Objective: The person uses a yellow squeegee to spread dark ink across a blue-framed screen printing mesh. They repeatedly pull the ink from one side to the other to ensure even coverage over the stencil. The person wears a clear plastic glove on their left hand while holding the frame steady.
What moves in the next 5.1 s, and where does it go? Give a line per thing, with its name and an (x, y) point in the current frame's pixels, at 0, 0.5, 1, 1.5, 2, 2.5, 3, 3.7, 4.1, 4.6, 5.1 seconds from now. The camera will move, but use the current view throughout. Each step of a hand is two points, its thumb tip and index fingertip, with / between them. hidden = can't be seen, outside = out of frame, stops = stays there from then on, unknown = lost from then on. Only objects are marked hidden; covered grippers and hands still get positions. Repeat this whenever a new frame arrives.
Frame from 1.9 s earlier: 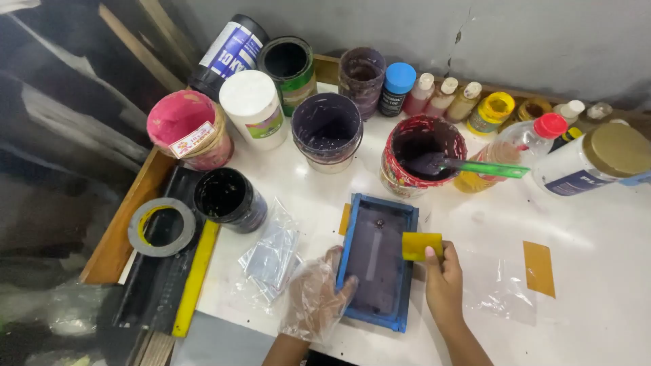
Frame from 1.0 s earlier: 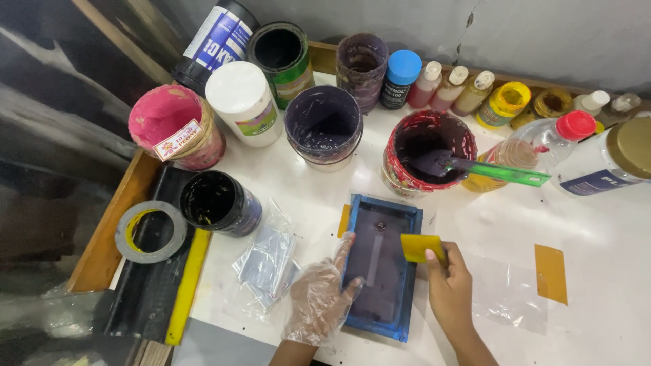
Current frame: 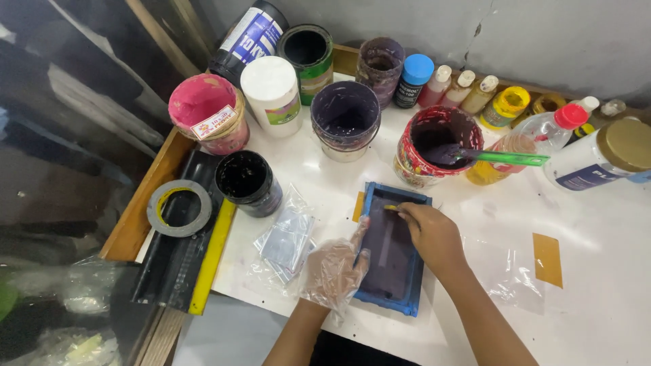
yellow squeegee: (392, 207) (389, 212) (392, 211) (392, 211) (387, 216) (388, 220) (389, 227) (388, 237) (387, 244) (385, 252) (384, 260)
right hand: (405, 216)/(401, 206) (403, 217)/(399, 210) (408, 219)/(401, 213) (407, 217)/(405, 212) (402, 223)/(398, 216) (403, 228)/(397, 222) (400, 236)/(396, 234) (396, 253)/(392, 245) (393, 271)/(390, 249) (393, 280)/(389, 259) (391, 290)/(386, 267)

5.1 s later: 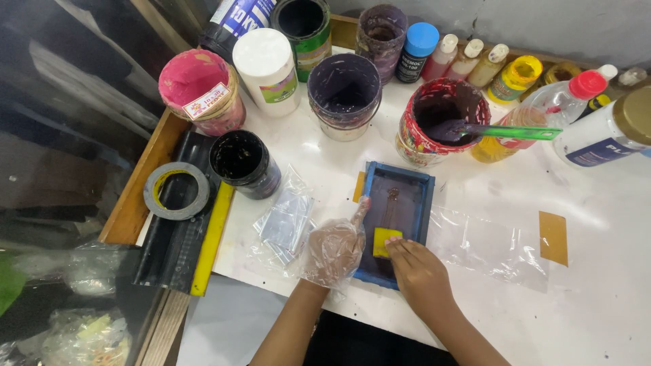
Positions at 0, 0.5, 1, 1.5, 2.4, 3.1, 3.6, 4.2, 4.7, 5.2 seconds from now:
yellow squeegee: (386, 241) (384, 251) (383, 246) (411, 197) (389, 209) (380, 248) (380, 247) (428, 217) (423, 211) (417, 215)
left hand: (356, 231)/(367, 203) (358, 231)/(367, 203) (355, 231)/(367, 203) (357, 239)/(368, 207) (356, 236)/(366, 205) (356, 231)/(367, 203) (349, 227)/(368, 206) (351, 227)/(368, 204) (376, 232)/(356, 207) (367, 232)/(353, 214)
right hand: (392, 270)/(388, 247) (393, 275)/(387, 257) (395, 264)/(392, 251) (420, 197)/(420, 192) (402, 218)/(401, 210) (387, 263)/(385, 252) (391, 263)/(391, 251) (440, 222)/(440, 212) (429, 217)/(430, 211) (420, 219)/(421, 216)

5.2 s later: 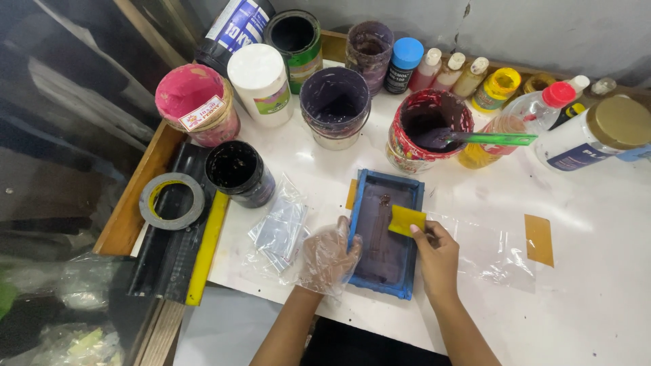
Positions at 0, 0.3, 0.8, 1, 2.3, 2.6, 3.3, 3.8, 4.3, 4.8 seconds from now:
yellow squeegee: (407, 221) (409, 219) (408, 218) (408, 218) (439, 217) (443, 216) (452, 214) (458, 216) (470, 220) (495, 224)
blue-framed printing screen: (384, 234) (386, 233) (386, 233) (386, 233) (364, 230) (365, 229) (347, 223) (334, 221) (362, 235) (400, 246)
clear plastic sheet: (476, 250) (476, 250) (476, 250) (476, 250) (451, 243) (449, 243) (446, 238) (444, 237) (450, 241) (457, 248)
left hand: (359, 239)/(345, 221) (358, 239)/(344, 223) (359, 238)/(346, 221) (359, 239)/(346, 222) (340, 236)/(323, 219) (339, 235)/(329, 224) (318, 236)/(308, 220) (300, 231)/(291, 223) (326, 238)/(323, 225) (366, 243)/(361, 236)
right hand: (410, 224)/(411, 222) (413, 222)/(413, 221) (412, 222)/(412, 220) (413, 222)/(412, 220) (446, 217)/(443, 213) (450, 218)/(448, 209) (463, 218)/(461, 203) (468, 222)/(466, 213) (481, 227)/(480, 215) (502, 231)/(504, 225)

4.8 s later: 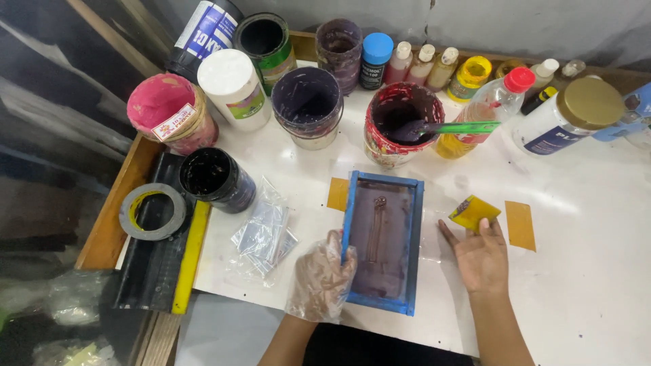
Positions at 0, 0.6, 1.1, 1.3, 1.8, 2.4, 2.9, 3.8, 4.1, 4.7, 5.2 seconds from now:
yellow squeegee: (474, 213) (457, 211) (439, 215) (439, 217) (452, 215) (466, 217) (470, 215) (434, 222) (433, 222) stops
blue-framed printing screen: (382, 242) (367, 226) (373, 231) (378, 232) (366, 227) (345, 226) (356, 230) (381, 230) stops
clear plastic sheet: (437, 240) (429, 234) (431, 233) (432, 234) (429, 231) (469, 232) stops
left hand: (348, 241)/(344, 234) (333, 227)/(329, 222) (339, 231)/(335, 222) (346, 235)/(340, 224) (333, 228)/(330, 221) (315, 229)/(307, 224) (326, 230)/(319, 223) (353, 236)/(341, 220) (345, 228)/(345, 227) (353, 235)/(338, 222) (352, 233)/(338, 221)
right hand: (481, 220)/(484, 214) (468, 218)/(466, 205) (449, 222)/(448, 207) (450, 224)/(449, 209) (461, 223)/(462, 212) (475, 222)/(474, 212) (481, 222)/(480, 212) (444, 228)/(443, 217) (442, 228)/(441, 218) stops

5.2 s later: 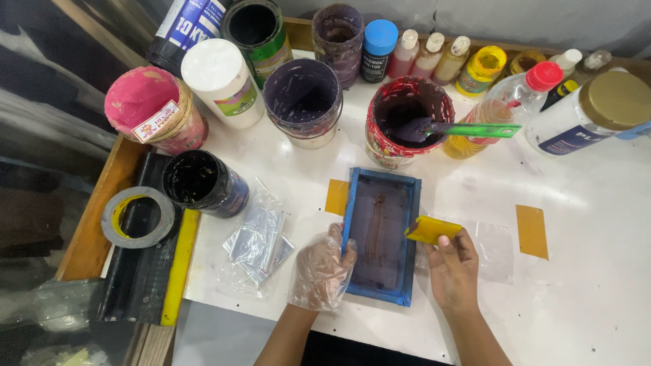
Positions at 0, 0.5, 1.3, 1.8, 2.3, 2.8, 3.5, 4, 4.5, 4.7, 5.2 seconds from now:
yellow squeegee: (433, 231) (432, 231) (417, 228) (383, 206) (378, 207) (380, 211) (379, 224) (377, 236) (378, 243) (377, 248) (376, 256)
left hand: (350, 239)/(335, 225) (351, 233)/(336, 227) (350, 239)/(341, 231) stops
right hand: (443, 237)/(444, 223) (442, 237)/(442, 225) (426, 236)/(430, 231) (395, 217)/(393, 207) (390, 213)/(387, 208) (389, 222)/(386, 217) (385, 238)/(380, 231) (383, 251)/(379, 243) (382, 267)/(378, 250) (382, 274)/(377, 255) (381, 278)/(377, 262)

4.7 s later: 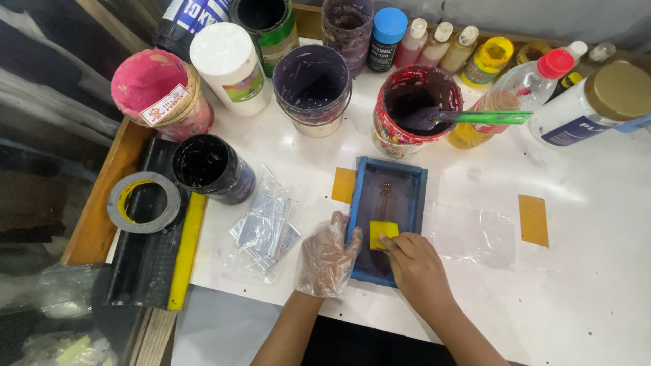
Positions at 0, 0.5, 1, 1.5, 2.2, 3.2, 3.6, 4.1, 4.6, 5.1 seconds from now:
yellow squeegee: (382, 235) (382, 243) (381, 251) (396, 204) (384, 191) (389, 197) (382, 192) (380, 207) (376, 233) (373, 241)
right hand: (387, 260)/(383, 241) (387, 264)/(383, 248) (389, 271)/(382, 256) (408, 209)/(411, 203) (396, 197)/(392, 191) (398, 198)/(397, 195) (392, 197)/(390, 194) (392, 214)/(386, 209) (390, 247)/(383, 235) (387, 250)/(380, 239)

